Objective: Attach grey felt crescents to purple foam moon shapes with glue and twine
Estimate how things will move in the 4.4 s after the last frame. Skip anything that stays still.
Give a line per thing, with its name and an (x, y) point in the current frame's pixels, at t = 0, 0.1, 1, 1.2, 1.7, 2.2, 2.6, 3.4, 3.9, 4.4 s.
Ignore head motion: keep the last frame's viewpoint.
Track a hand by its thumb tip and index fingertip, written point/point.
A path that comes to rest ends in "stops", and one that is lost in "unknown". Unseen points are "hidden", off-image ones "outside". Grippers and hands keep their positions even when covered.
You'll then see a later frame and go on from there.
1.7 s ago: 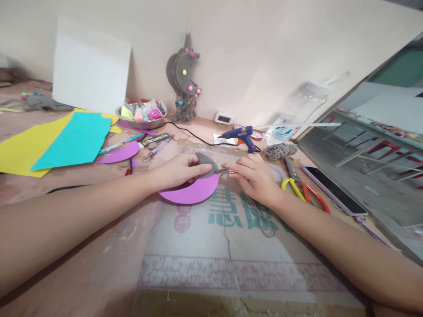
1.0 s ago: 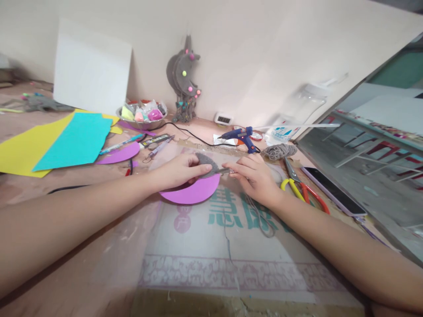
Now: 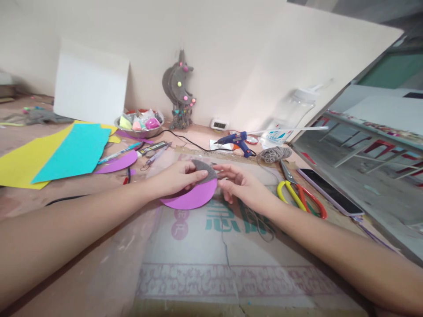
purple foam crescent partly wrapped in grey twine: (197, 191) (197, 191) (197, 190) (198, 191) (201, 187) (222, 167) (216, 177) (218, 166) (220, 172) (223, 169)
loose length of grey twine: (256, 223) (256, 223) (256, 223) (218, 198) (253, 219) stops
left hand: (209, 173)/(195, 183) (209, 173)/(195, 183) (209, 171)/(195, 181) (209, 171)/(195, 181) (209, 170)/(193, 178) (201, 157)/(196, 168) (212, 189)/(214, 187) (203, 169)/(198, 177) (208, 175)/(200, 180) (208, 172)/(201, 181)
right hand: (219, 181)/(213, 168) (217, 182)/(213, 171) (221, 205)/(212, 203) (223, 207)/(221, 200) (219, 186)/(214, 186) (240, 173)/(241, 171) (232, 180)/(225, 174) (229, 166)/(235, 176) (226, 169)/(233, 184) (231, 164)/(235, 181)

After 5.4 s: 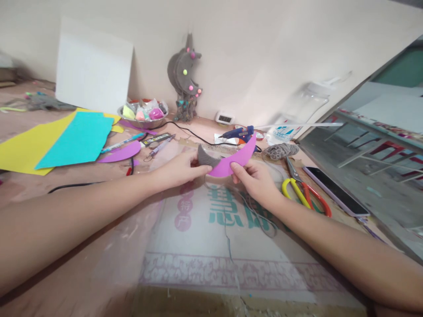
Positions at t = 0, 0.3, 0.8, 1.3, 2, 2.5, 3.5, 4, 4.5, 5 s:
purple foam crescent partly wrapped in grey twine: (227, 166) (226, 165) (223, 163) (211, 145) (216, 151) (226, 170) (218, 174) stops
pink utility knife: (242, 169) (242, 169) (242, 169) (242, 169) (242, 169) (242, 169) (223, 176) (229, 170) stops
loose length of grey twine: (258, 215) (258, 215) (259, 213) (257, 208) (225, 215) (244, 226) stops
left hand: (210, 169)/(211, 168) (204, 176)/(208, 172) (209, 155)/(199, 167) (200, 142)/(194, 154) (204, 145)/(195, 157) (213, 162)/(201, 172) (212, 166)/(204, 174) stops
right hand: (232, 164)/(237, 179) (231, 165)/(236, 181) (241, 155)/(234, 151) (240, 160)/(241, 165) (224, 225)/(191, 217) (249, 153)/(246, 155) (226, 181)/(225, 169) (231, 175)/(229, 167) stops

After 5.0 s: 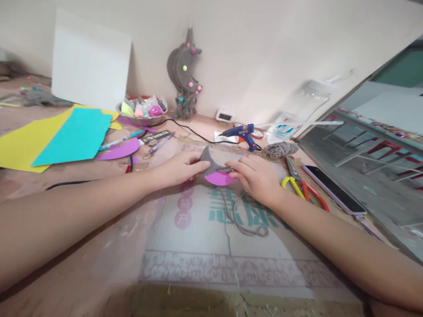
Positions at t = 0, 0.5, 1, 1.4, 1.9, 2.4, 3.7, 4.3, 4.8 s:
purple foam crescent partly wrapped in grey twine: (219, 175) (220, 175) (222, 174) (224, 171) (225, 166) (225, 168) (214, 155) stops
pink utility knife: (230, 168) (235, 165) (243, 150) (236, 161) (229, 170) stops
blue hot glue gun: (241, 133) (241, 133) (241, 133) (241, 133) (241, 133) hidden (247, 172) (245, 174) (244, 175)
left hand: (211, 165)/(204, 172) (211, 164)/(203, 171) (209, 164)/(203, 171) (212, 162)/(203, 171) (212, 158)/(201, 168) (212, 159)/(200, 169) (205, 150)/(195, 164) stops
right hand: (230, 174)/(228, 166) (234, 170)/(231, 162) (246, 155)/(238, 142) (240, 161)/(236, 142) (254, 147)/(254, 134) unknown

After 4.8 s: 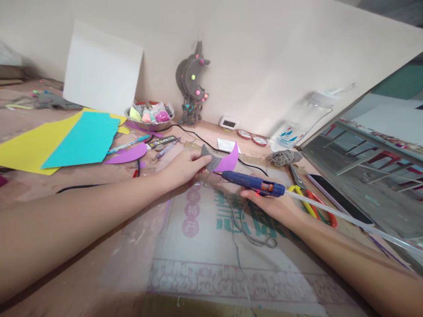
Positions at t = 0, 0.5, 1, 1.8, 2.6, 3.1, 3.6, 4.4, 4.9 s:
blue hot glue gun: (252, 183) (251, 183) (252, 183) (254, 181) (256, 178) (256, 175) stops
right hand: (240, 190)/(246, 192) (239, 190)/(246, 193) (240, 189)/(245, 191) (241, 186)/(244, 188) (244, 183)/(241, 179) stops

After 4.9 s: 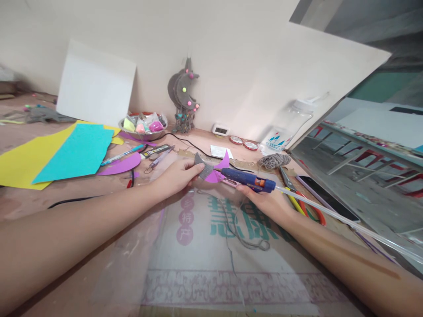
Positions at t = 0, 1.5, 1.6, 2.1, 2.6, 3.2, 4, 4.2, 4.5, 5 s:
purple foam crescent partly wrapped in grey twine: (212, 173) (217, 171) (217, 171) (213, 163) (214, 164) (216, 180) stops
blue hot glue gun: (247, 180) (239, 145) stops
loose length of grey twine: (243, 236) (243, 236) (243, 236) (243, 236) (243, 236) (239, 224) (247, 218) stops
left hand: (206, 165)/(195, 179) (208, 164)/(197, 176) (208, 164)/(197, 176) (204, 157)/(195, 170) (203, 159)/(198, 174) (211, 175)/(211, 179) (211, 187)/(210, 182) (211, 188)/(208, 183) (210, 188)/(208, 185) (206, 177)/(212, 181)
right hand: (237, 185)/(235, 182) (234, 150)/(237, 153) (234, 151)/(238, 154) (247, 159)/(244, 149) (209, 204)/(205, 190) (230, 175)/(229, 181) (234, 168)/(234, 173) (233, 170)/(235, 176) (230, 172)/(232, 177) (228, 175)/(224, 171)

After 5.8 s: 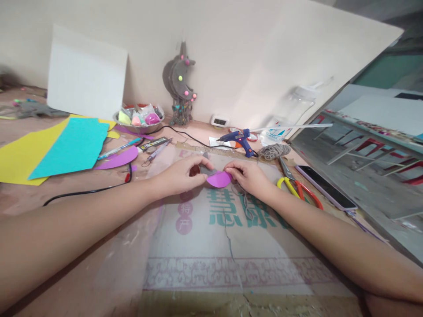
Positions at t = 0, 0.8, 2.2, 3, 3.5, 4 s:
left hand: (205, 177)/(212, 170) (205, 178)/(212, 175) (200, 165)/(206, 156) (203, 166)/(209, 160) (203, 168)/(210, 163) (202, 164)/(207, 157)
right hand: (227, 169)/(224, 173) (227, 168)/(225, 173) (239, 163)/(232, 158) (223, 169)/(218, 169) (220, 174)/(220, 177) (235, 160)/(229, 160)

